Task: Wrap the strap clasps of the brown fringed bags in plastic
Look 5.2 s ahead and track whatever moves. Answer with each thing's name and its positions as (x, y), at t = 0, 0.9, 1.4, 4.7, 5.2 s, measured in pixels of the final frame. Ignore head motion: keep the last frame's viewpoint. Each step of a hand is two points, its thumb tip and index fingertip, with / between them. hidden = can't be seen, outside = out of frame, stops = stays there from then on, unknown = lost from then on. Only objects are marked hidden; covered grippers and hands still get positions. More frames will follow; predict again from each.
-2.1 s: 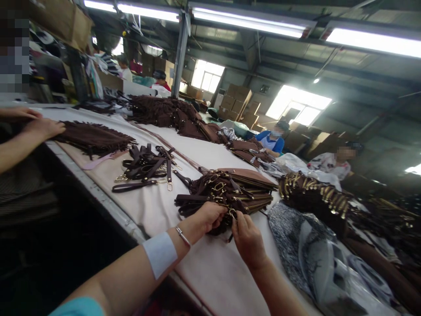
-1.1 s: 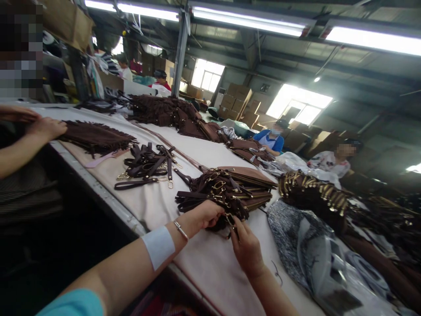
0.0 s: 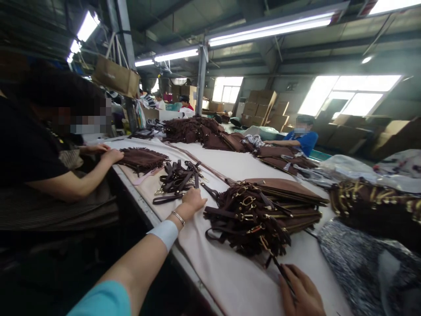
left hand: (207, 198)/(202, 195) (263, 260)/(250, 273) (262, 265)/(252, 276) (257, 233)/(249, 234) (251, 246)/(251, 251)
right hand: (282, 282)/(284, 267) (262, 276)/(251, 253) (270, 288)/(259, 268) (267, 265)/(264, 246) (274, 315)/(266, 295)

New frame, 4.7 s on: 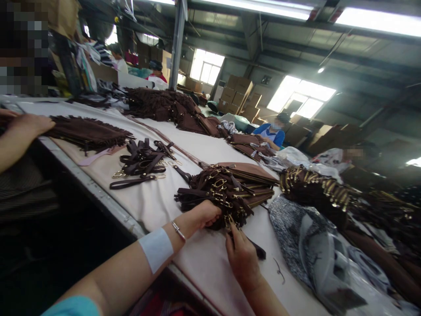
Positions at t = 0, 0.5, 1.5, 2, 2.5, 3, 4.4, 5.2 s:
stack of brown fringed bags: (232, 189) (232, 189) (226, 183) (219, 185) (228, 190) (242, 196) (248, 200) (248, 200)
left hand: (225, 212)/(218, 213) (219, 223)/(218, 228) (228, 190)/(230, 183) (221, 199)/(228, 188) (212, 179)/(216, 170) (228, 190)/(228, 190) (272, 243)/(269, 245) (270, 240)/(264, 247)
right hand: (231, 237)/(230, 222) (233, 276)/(228, 261) (252, 180)/(246, 177) (228, 171)/(222, 166) (246, 192)/(237, 187) (269, 208)/(258, 196) (249, 308)/outside outside

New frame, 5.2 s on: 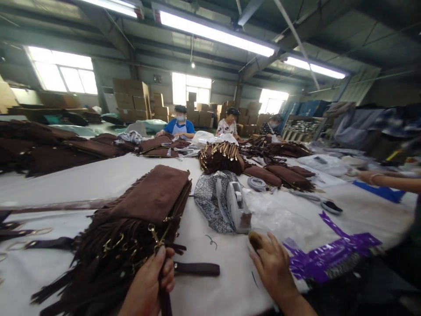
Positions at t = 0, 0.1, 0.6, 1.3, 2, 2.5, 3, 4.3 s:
brown wrist strap with gold clasp: (163, 294) (161, 299) (153, 297) (154, 289) outside (161, 261) (168, 258) (170, 285)
clear plastic sleeve: hidden hidden hidden (176, 271) (184, 284) (189, 293) (196, 305) (188, 311)
left hand: (167, 249)/(173, 255) (165, 251)/(172, 257) (164, 258)/(169, 263) (182, 291)/(183, 258) outside (173, 269)/(174, 265) (178, 270)/(180, 264) (155, 237)/(160, 235)
right hand: (256, 254)/(255, 252) (252, 248)/(252, 248) (229, 223)/(225, 226) (174, 248)/(184, 259) (175, 265)/(180, 274) (191, 279)/(190, 287) (189, 280)/(188, 288) (184, 298)/(189, 314)

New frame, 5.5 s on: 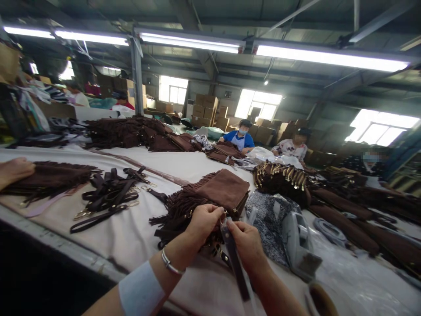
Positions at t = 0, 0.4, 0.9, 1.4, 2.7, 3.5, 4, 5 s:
brown wrist strap with gold clasp: (236, 262) (227, 258) (205, 249) (205, 261) (213, 241) (219, 236) (219, 234) (213, 243)
clear plastic sleeve: (236, 263) (227, 254) (207, 245) (207, 253) (214, 237) (222, 228) (222, 227) (215, 234)
piece of clear tape: hidden hidden hidden hidden hidden (310, 242) (311, 253) (214, 235)
left hand: (226, 207)/(224, 214) (223, 215)/(226, 218) (221, 211)/(223, 213) (225, 231)/(224, 235) (217, 237)/(217, 247) (227, 233)/(222, 245) (227, 234)/(222, 246) (212, 237)/(214, 247)
right hand: (227, 220)/(225, 232) (225, 213)/(221, 221) (223, 215)/(223, 225) (226, 215)/(227, 222) (219, 231)/(222, 239) (314, 242)/(314, 246) (317, 255)/(317, 260) (215, 234)/(215, 242)

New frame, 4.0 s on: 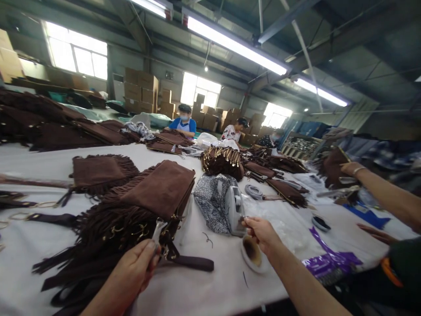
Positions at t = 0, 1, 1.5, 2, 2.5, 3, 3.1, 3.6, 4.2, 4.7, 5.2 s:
brown wrist strap with gold clasp: (153, 246) (148, 259) (148, 253) (131, 298) outside outside outside outside (164, 304) (169, 310) (172, 300)
clear plastic sleeve: (157, 235) (150, 247) (151, 240) (136, 285) outside outside outside outside (164, 295) (168, 302) (170, 292)
piece of clear tape: (242, 219) (146, 250) (148, 247) (145, 254) (149, 263) (151, 261) (152, 262) (153, 263) (161, 259) stops
left hand: (162, 242)/(160, 256) (143, 254)/(149, 262) (143, 260)/(148, 247) (143, 250)/(146, 252) (148, 257)/(148, 260) (149, 258)/(150, 260) (149, 257)/(150, 259) (150, 258)/(150, 261) (154, 274)/(159, 257) (154, 259)/(157, 264) (153, 261)/(154, 274)
right hand: (246, 220)/(246, 223) (146, 248)/(147, 259) (148, 247)/(152, 257) (150, 254)/(145, 259) (159, 256)/(154, 259) (162, 256)/(156, 253) (161, 257)/(157, 253) (156, 261)/(159, 251) (159, 262)/(160, 264) (159, 260)/(159, 268) (160, 260)/(162, 267)

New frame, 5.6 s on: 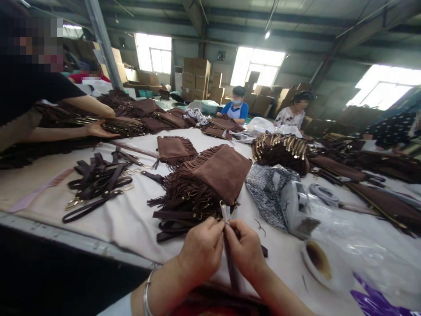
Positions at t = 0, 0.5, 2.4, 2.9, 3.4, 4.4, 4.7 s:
brown wrist strap with gold clasp: (230, 260) (220, 266) (218, 201) stops
clear plastic sleeve: (229, 253) (220, 261) (218, 201) stops
brown wrist strap with gold clasp: hidden hidden (229, 217) (229, 219) (230, 220) (236, 225) (237, 229)
clear plastic sleeve: hidden hidden hidden (363, 251) (380, 272) (245, 231) (248, 236)
left hand: (223, 233)/(229, 230) (230, 205)/(227, 213) (235, 209)/(233, 210) unknown
right hand: (226, 226)/(223, 230) (224, 238)/(220, 243) (278, 234)/(268, 237) (365, 249)/(370, 260) (380, 265)/(373, 272) (247, 228)/(243, 232) (242, 220)/(239, 226)

